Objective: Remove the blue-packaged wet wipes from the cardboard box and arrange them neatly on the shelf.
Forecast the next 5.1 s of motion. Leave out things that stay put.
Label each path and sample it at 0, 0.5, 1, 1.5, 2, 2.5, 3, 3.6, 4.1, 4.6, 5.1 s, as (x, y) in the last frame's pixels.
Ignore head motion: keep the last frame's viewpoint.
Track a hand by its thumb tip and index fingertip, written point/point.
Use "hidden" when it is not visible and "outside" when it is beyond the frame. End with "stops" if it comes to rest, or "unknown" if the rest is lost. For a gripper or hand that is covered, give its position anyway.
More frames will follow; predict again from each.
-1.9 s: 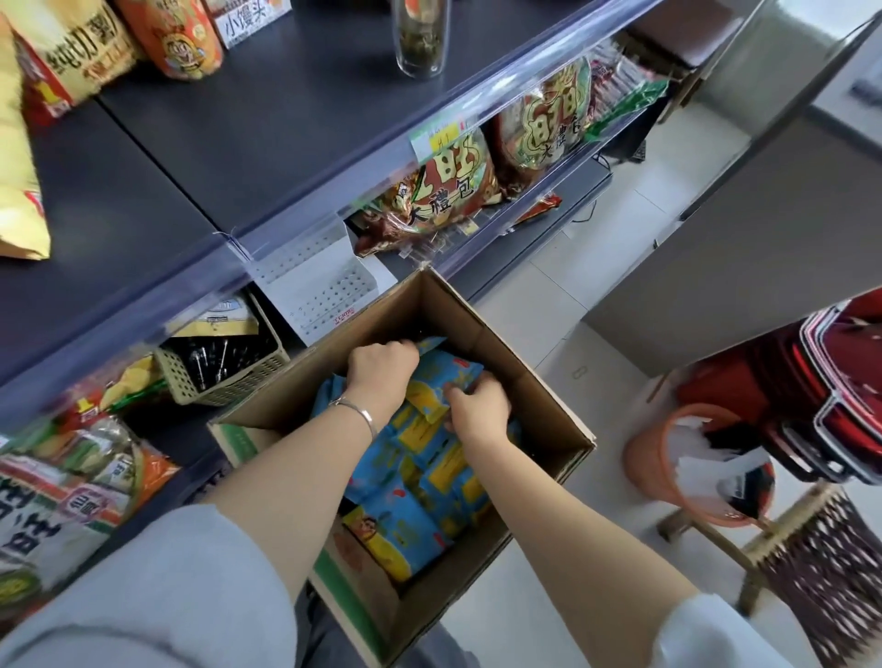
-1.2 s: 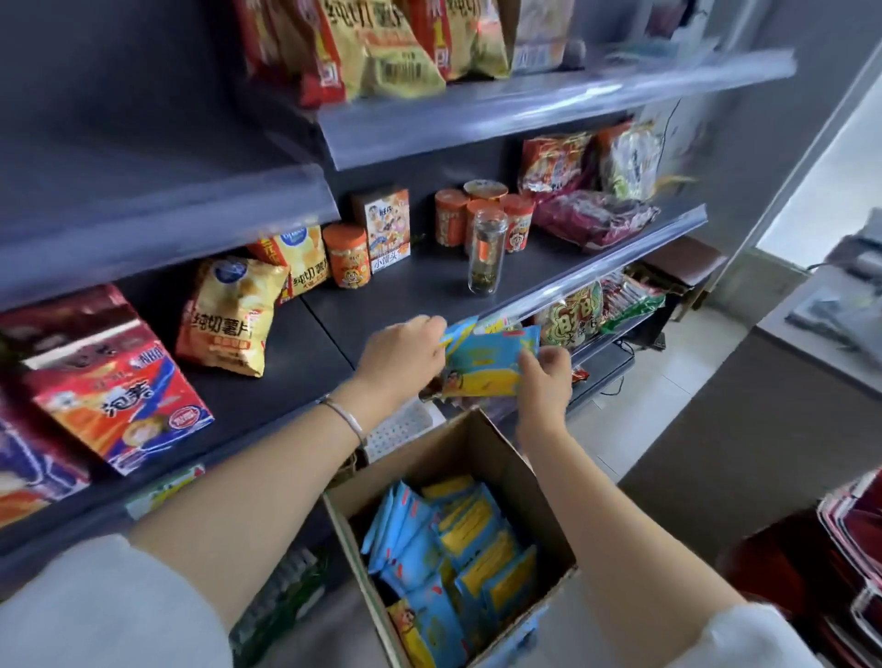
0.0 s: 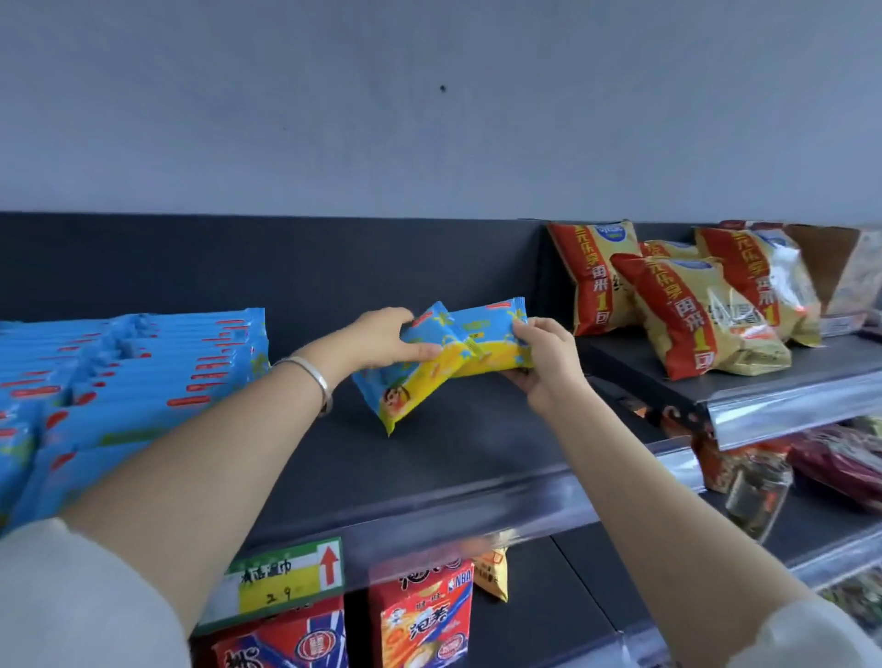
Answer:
blue and yellow wet wipes pack: (411, 366) (376, 326) (353, 339) (348, 337) (352, 335) (353, 325) stops
blue and yellow wet wipes pack: (487, 337) (454, 305) (440, 331) stops
left hand: (441, 351)/(420, 335) (388, 305)/(384, 300) (369, 320)/(387, 299) (361, 326)/(381, 292) (380, 323)/(391, 299) (462, 348)/(456, 343) (698, 573)/(701, 542) outside outside outside outside
right hand: (511, 327)/(519, 330) (482, 289)/(471, 283) (457, 333)/(458, 306) (475, 320)/(481, 297) (462, 316)/(460, 303) (492, 351)/(498, 340) (711, 559)/(713, 546) outside outside outside outside

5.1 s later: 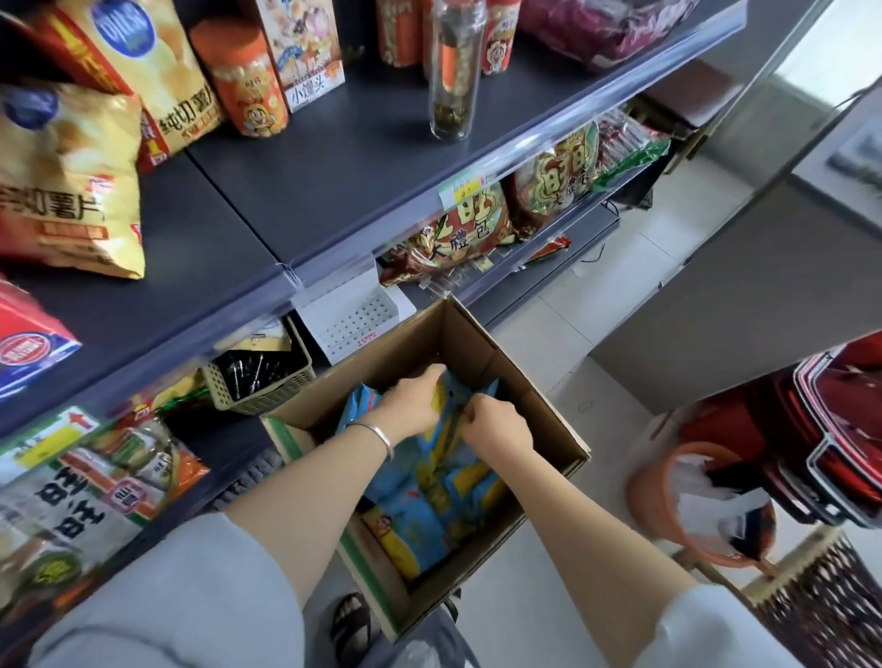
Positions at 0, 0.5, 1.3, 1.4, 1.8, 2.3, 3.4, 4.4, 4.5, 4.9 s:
blue and yellow wet wipes pack: (441, 399) (411, 295) (284, 28) outside outside outside outside outside stops
blue and yellow wet wipes pack: (460, 427) (441, 321) outside outside outside outside outside outside stops
left hand: (429, 408)/(439, 375) (338, 301)/(381, 299) outside unknown
right hand: (472, 422)/(470, 418) (465, 326)/(438, 285) outside unknown

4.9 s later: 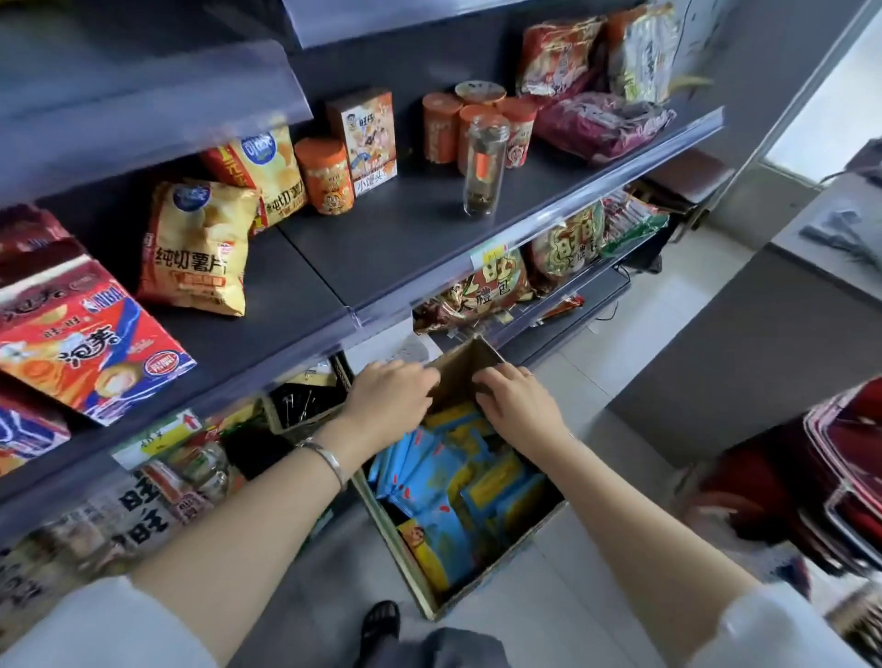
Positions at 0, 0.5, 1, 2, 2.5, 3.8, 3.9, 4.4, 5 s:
blue and yellow wet wipes pack: hidden (404, 450) (417, 458) (434, 452) (446, 254) outside outside outside outside
blue and yellow wet wipes pack: hidden (429, 472) (438, 481) (449, 476) (485, 295) outside outside outside outside
left hand: (435, 390)/(435, 376) (402, 444)/(409, 432) (410, 432)/(426, 425) (439, 452)/(436, 440) (447, 251)/(431, 236) outside outside outside outside
right hand: (480, 391)/(473, 375) (462, 461)/(441, 437) (461, 466)/(458, 443) (471, 469)/(470, 454) (511, 268)/(512, 274) outside outside outside outside

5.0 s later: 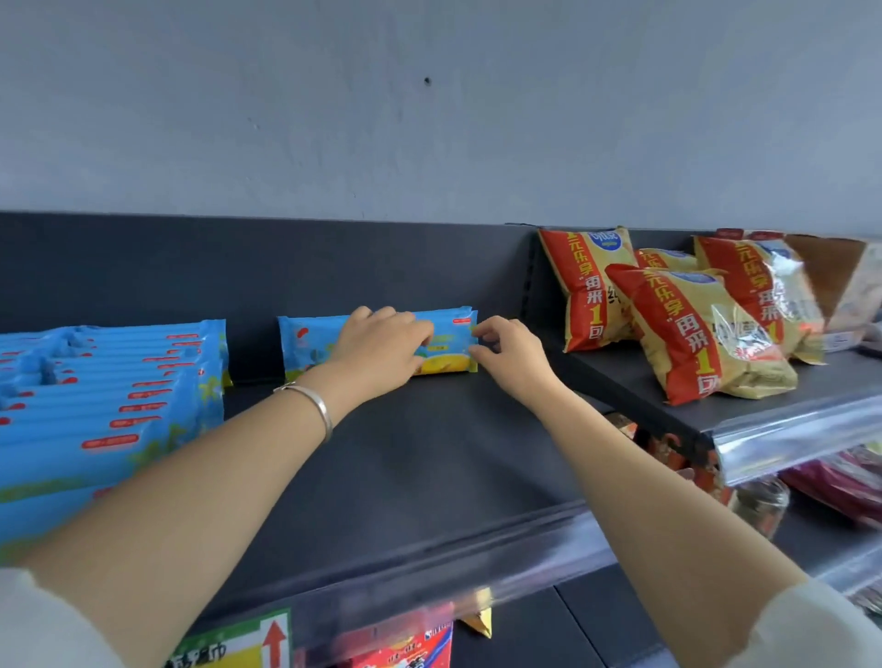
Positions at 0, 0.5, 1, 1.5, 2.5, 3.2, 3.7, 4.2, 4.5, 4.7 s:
blue and yellow wet wipes pack: (438, 343) (423, 332) stops
left hand: (425, 345)/(427, 336) (578, 412)/(572, 394) outside outside outside outside outside outside outside (838, 626)/(807, 592)
right hand: (472, 346)/(474, 332) (624, 425)/(617, 401) outside outside outside outside outside outside outside outside

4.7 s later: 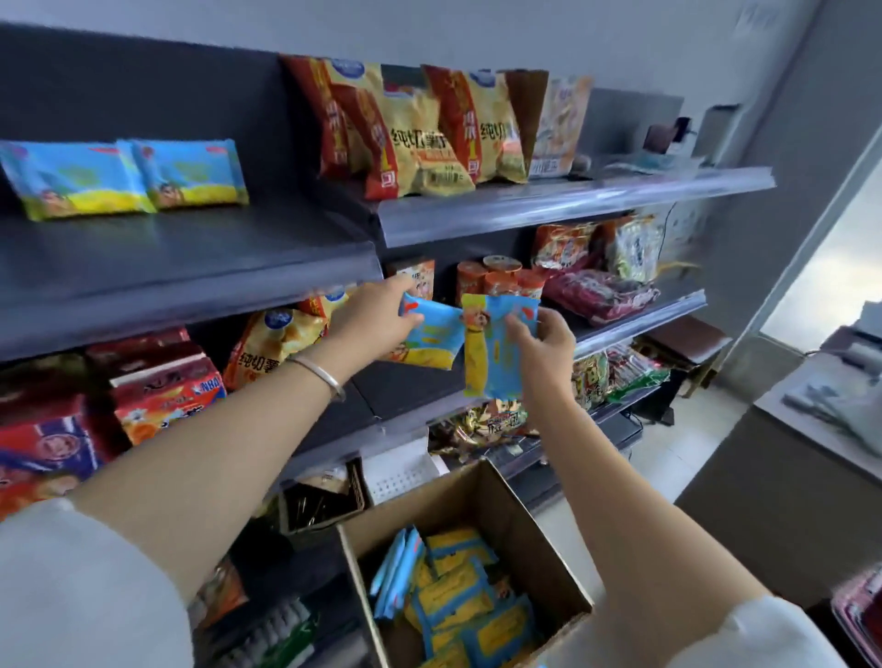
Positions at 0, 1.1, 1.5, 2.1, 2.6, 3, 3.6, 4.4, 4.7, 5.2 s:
blue and yellow wet wipes pack: (426, 333) (93, 187) (87, 188) (86, 182) (77, 180) stops
blue and yellow wet wipes pack: (498, 346) (202, 180) (197, 182) (190, 178) stops
blue and yellow wet wipes pack: hidden hidden hidden hidden hidden (497, 622) (497, 622) (493, 641) (503, 635) (464, 588)
left hand: (420, 309)/(412, 296) (48, 161)/(34, 155) (33, 158)/(14, 148) (57, 155)/(41, 120) (224, 193)/(217, 185) (357, 273)/(356, 264) (451, 519)/(451, 508) (413, 556)/(429, 552) (419, 563)/(431, 555) (403, 550)/(429, 551)
right hand: (509, 316)/(513, 317) (167, 155)/(166, 142) (149, 158)/(142, 134) (162, 161)/(159, 127) (250, 196)/(255, 173) (390, 299)/(395, 280) (492, 528)/(488, 499) (476, 613)/(487, 609) (506, 614)/(513, 612) (482, 598)/(494, 573)

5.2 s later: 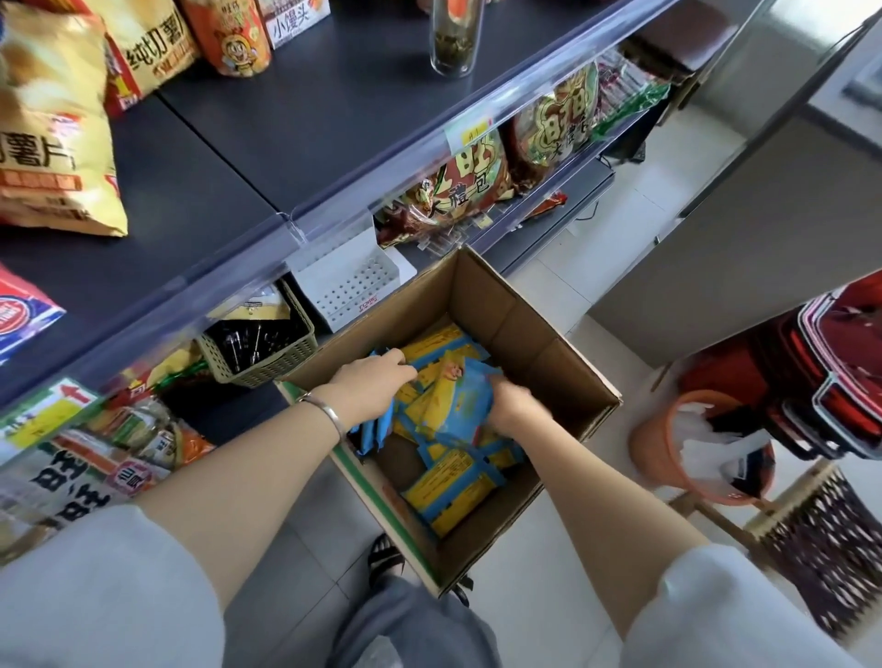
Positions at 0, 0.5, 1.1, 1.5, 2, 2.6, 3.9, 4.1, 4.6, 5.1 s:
blue and yellow wet wipes pack: (384, 413) (396, 409) (412, 412) (457, 357) (453, 116) hidden hidden hidden hidden hidden
blue and yellow wet wipes pack: (459, 401) (454, 403) (479, 390) (509, 341) (564, 163) hidden hidden hidden hidden hidden
left hand: (377, 383)/(410, 374) (387, 380)/(414, 374) (405, 376)/(416, 381) (427, 324)/(433, 324) (450, 100)/(449, 79) unknown
right hand: (481, 407)/(489, 376) (462, 402)/(490, 395) (488, 386)/(493, 384) (520, 333)/(524, 323) (553, 142)/(568, 140) unknown

